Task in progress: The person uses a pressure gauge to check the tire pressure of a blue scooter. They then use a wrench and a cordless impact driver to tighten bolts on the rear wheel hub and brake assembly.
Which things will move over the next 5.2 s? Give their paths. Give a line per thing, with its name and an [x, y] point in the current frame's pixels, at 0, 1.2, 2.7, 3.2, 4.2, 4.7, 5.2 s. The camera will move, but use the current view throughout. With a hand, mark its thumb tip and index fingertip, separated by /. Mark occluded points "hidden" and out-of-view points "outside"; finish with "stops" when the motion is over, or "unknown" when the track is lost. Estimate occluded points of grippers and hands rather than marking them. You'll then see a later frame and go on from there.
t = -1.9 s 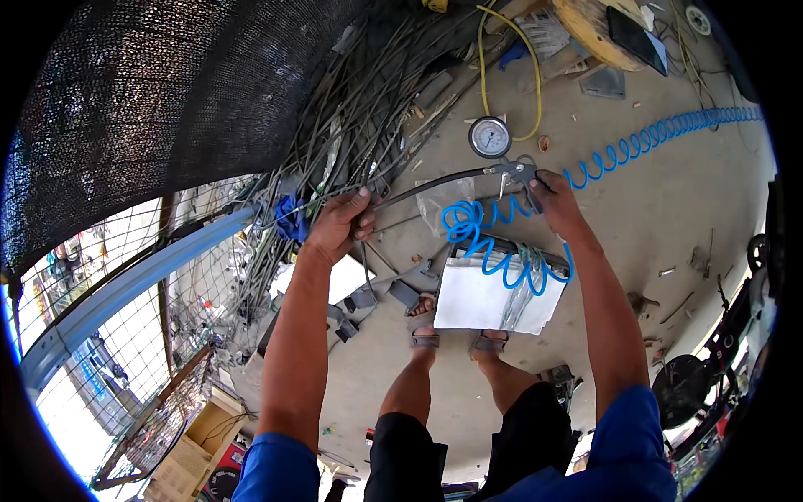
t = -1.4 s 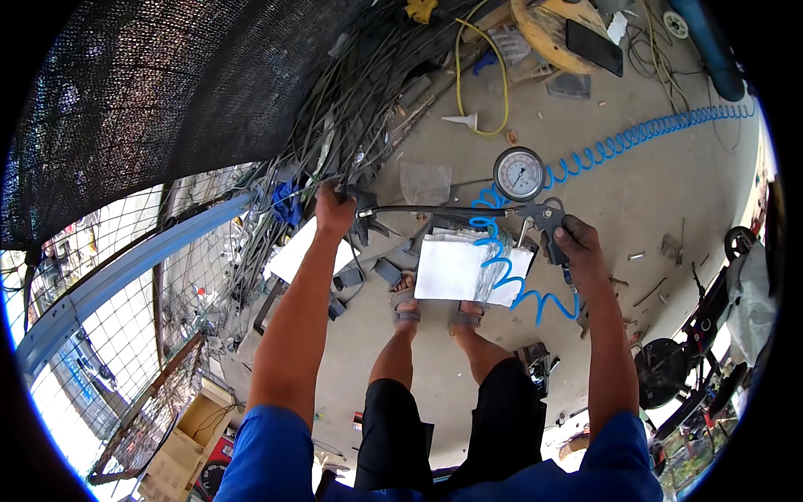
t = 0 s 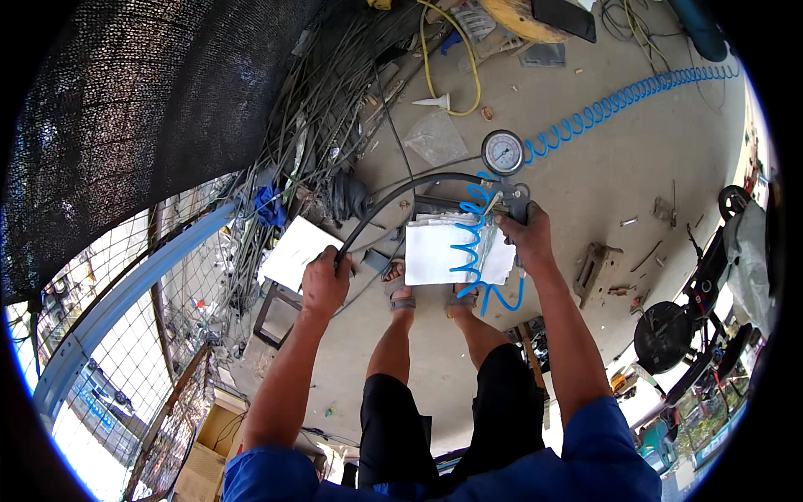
tire inflator gun with dial gauge and black hose: [501, 176] outside outside outside outside outside outside
blue coiled air hose: [552, 138] hidden hidden outside outside [658, 485] [659, 487]
left hand: [348, 257]/[338, 260] [406, 486]/[411, 482] outside outside [557, 498]/[562, 491] [595, 483]/[597, 475] [622, 464]/[624, 458]
right hand: [499, 218]/[509, 217] outside outside outside outside outside outside

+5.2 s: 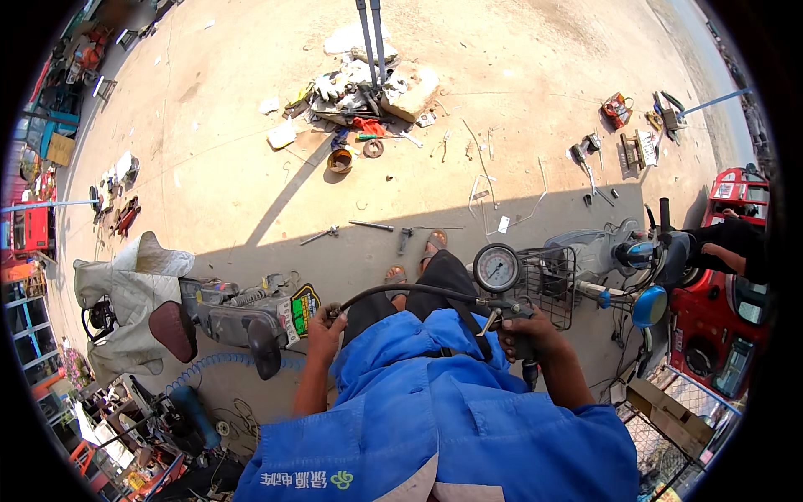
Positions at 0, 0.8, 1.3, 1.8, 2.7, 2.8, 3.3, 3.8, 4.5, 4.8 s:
tire inflator gun with dial gauge and black hose: [497, 289] [581, 159] [591, 106] [614, 104] [668, 109] [669, 100] [672, 108] [683, 161] [674, 181] [656, 181]
blue coiled air hose: [232, 359] hidden hidden hidden [674, 125] [676, 123] [668, 140] [654, 203] [625, 211] [605, 214]
left hand: [344, 315]/[339, 306] [442, 118]/[440, 116] [492, 26]/[489, 28] [549, 26]/[543, 31] [648, 61]/[645, 63] [654, 60]/[651, 63] [672, 80]/[670, 82] [701, 151]/[699, 153] [697, 216]/[693, 216] [678, 216]/[675, 215]
right hand: [506, 324]/[502, 325] [604, 162]/[600, 170] [607, 99]/[603, 104] [634, 98]/[630, 100] [678, 99]/[674, 99] [680, 93]/[676, 93] [679, 103]/[674, 107] [672, 150]/[668, 156] [653, 165]/[647, 179] [635, 168]/[630, 181]

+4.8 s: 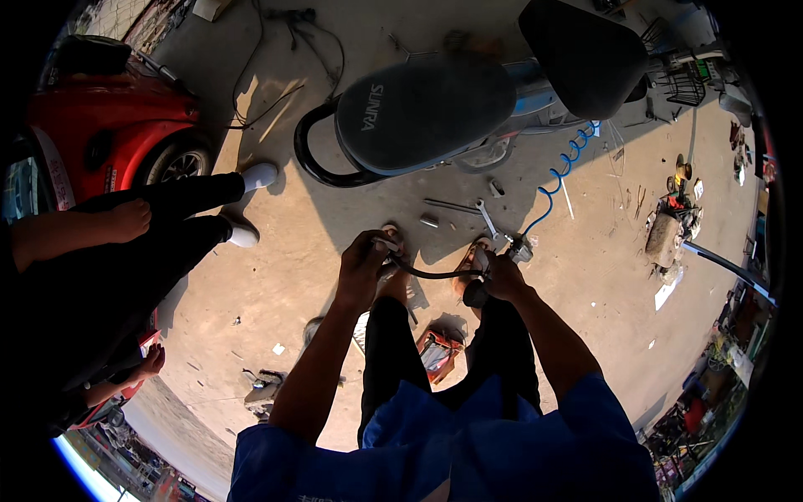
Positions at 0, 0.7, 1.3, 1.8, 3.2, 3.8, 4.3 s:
tire inflator gun with dial gauge and black hose: [476, 282] [438, 228] [433, 215] [432, 214] [449, 200] [452, 204] [434, 208]
blue coiled air hose: [565, 163] [537, 162] [523, 160] stops
left hand: [381, 240]/[389, 240] [404, 191]/[406, 194] [402, 166]/[402, 171] [396, 148]/[384, 132] [391, 147]/[380, 131] stops
right hand: [487, 281]/[488, 250] [448, 230]/[454, 225] [399, 186]/[400, 192] [410, 170]/[405, 179] [396, 149]/[395, 149] [403, 156]/[398, 159] [405, 151]/[405, 153]

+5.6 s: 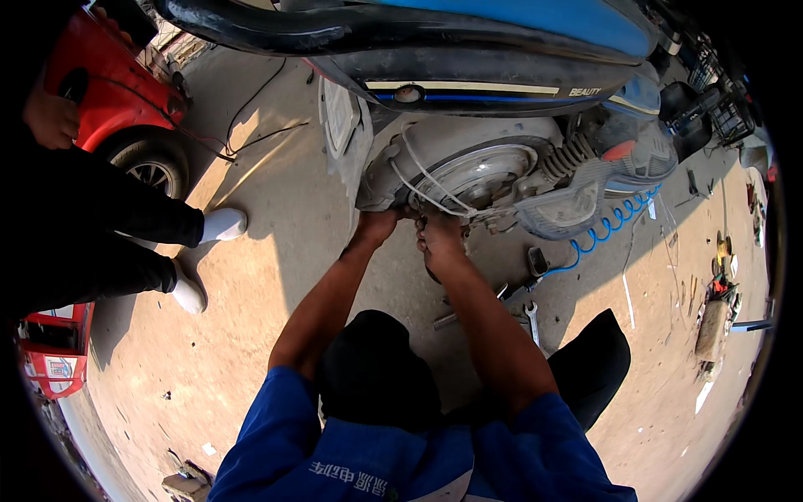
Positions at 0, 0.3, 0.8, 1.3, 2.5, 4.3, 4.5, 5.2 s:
tire inflator gun with dial gauge and black hose: [459, 305] [463, 305] [480, 308] [477, 308] [477, 328] [479, 319] stops
blue coiled air hose: [605, 228] [605, 228] [605, 228] [605, 228] [645, 253] stops
left hand: [412, 211]/[407, 185] [412, 212]/[408, 183] [408, 210]/[400, 183] [405, 212]/[402, 201] stops
right hand: [423, 204]/[420, 211] [425, 201]/[416, 211] [496, 299]/[492, 292] [530, 303]/[519, 284] [525, 342]/[510, 325] [513, 348]/[500, 327] stops

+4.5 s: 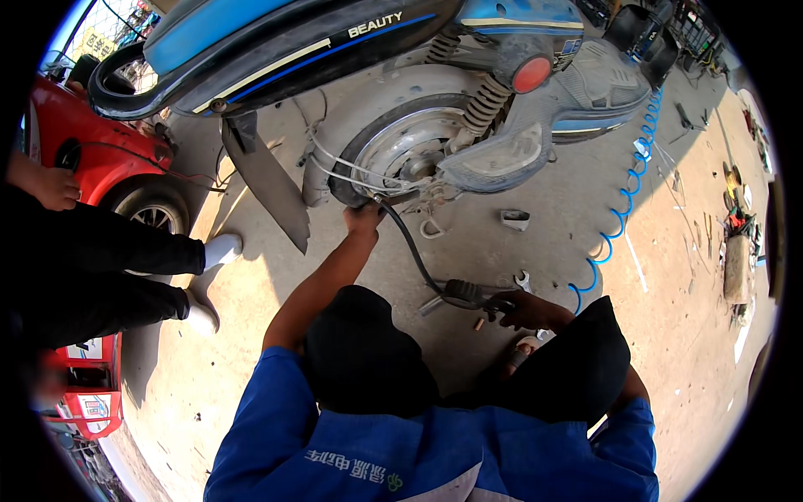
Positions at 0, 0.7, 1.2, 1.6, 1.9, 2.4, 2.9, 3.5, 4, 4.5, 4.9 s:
left hand: [381, 198]/[372, 192] [380, 199]/[372, 192] [380, 206]/[381, 204] [373, 200]/[386, 203] [379, 198]/[386, 203] [381, 198]/[382, 206] [380, 196]/[380, 204] [379, 196]/[380, 204] [372, 196]/[380, 205] [376, 198]/[383, 204] [388, 214]/[397, 220]
right hand: [503, 325]/[490, 301] [505, 325]/[491, 304] [505, 326]/[489, 306] [506, 325]/[490, 309] [506, 323]/[491, 310] [505, 317]/[501, 308] [504, 313]/[497, 309] [505, 316]/[491, 311] [504, 315]/[488, 312] [504, 316]/[487, 314] [506, 326]/[495, 318]

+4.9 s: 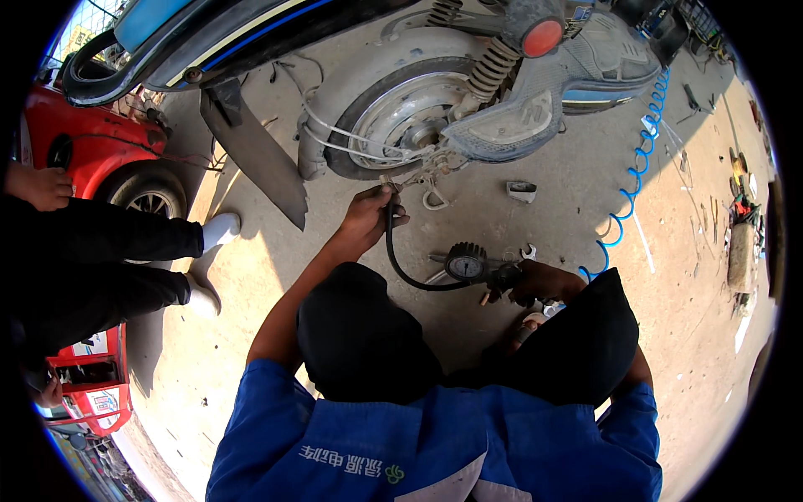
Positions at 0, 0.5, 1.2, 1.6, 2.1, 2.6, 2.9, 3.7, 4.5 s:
tire inflator gun with dial gauge and black hose: [469, 271] [470, 274] [480, 266] [494, 269] [514, 259] [492, 265] [481, 264] [504, 332] hidden
blue coiled air hose: [632, 174] [630, 169] [634, 156] [633, 151] [637, 123] [610, 137] [591, 134] [668, 150] hidden
left hand: [388, 186]/[398, 192] [366, 201]/[370, 209] [366, 217]/[368, 226] [366, 221]/[363, 233] [380, 216]/[377, 229] [352, 270]/[358, 268] [324, 353]/[329, 345] [290, 300]/[295, 302] unknown
right hand: [513, 302]/[501, 293] [522, 298]/[509, 294] [534, 280]/[514, 273] [543, 284]/[517, 262] [549, 254]/[542, 251] [530, 261]/[518, 257] [526, 255]/[508, 250] [552, 339]/[541, 327] unknown

